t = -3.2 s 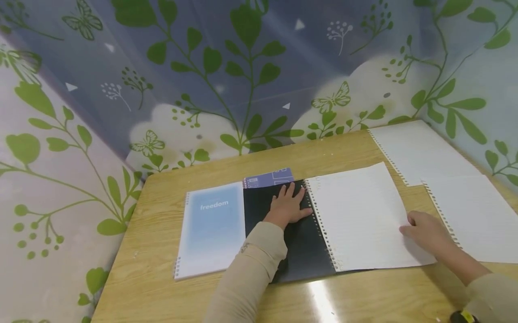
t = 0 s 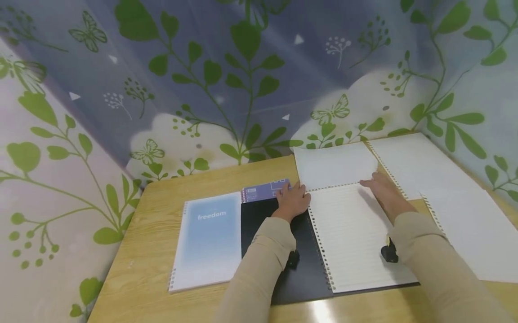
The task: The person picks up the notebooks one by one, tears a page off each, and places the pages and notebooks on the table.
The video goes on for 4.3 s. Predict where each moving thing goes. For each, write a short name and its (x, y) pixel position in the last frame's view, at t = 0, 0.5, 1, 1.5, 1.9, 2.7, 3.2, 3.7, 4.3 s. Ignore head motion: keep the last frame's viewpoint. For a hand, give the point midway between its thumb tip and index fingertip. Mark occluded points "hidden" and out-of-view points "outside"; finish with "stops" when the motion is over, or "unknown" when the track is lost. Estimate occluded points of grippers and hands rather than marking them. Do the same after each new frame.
black spiral notebook: (318, 240) (318, 240) (318, 240) (317, 239) (318, 239) (318, 239) (333, 236) (352, 229) (364, 231)
left hand: (304, 187) (301, 184) (263, 199) (244, 221) (245, 221) (259, 196) (306, 203) (331, 221) (340, 232)

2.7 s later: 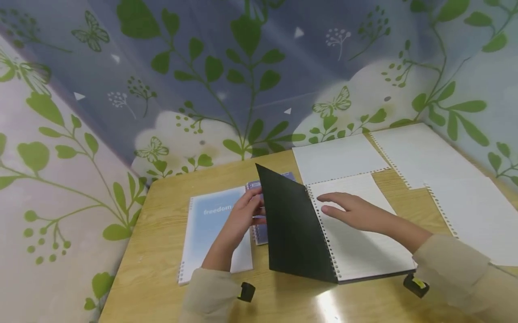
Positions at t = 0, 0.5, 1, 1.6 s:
black spiral notebook: (323, 229) (338, 225) (357, 218) (368, 222)
left hand: (264, 190) (310, 196) (335, 213) (344, 223)
right hand: (317, 201) (309, 173) (350, 172) (374, 196)

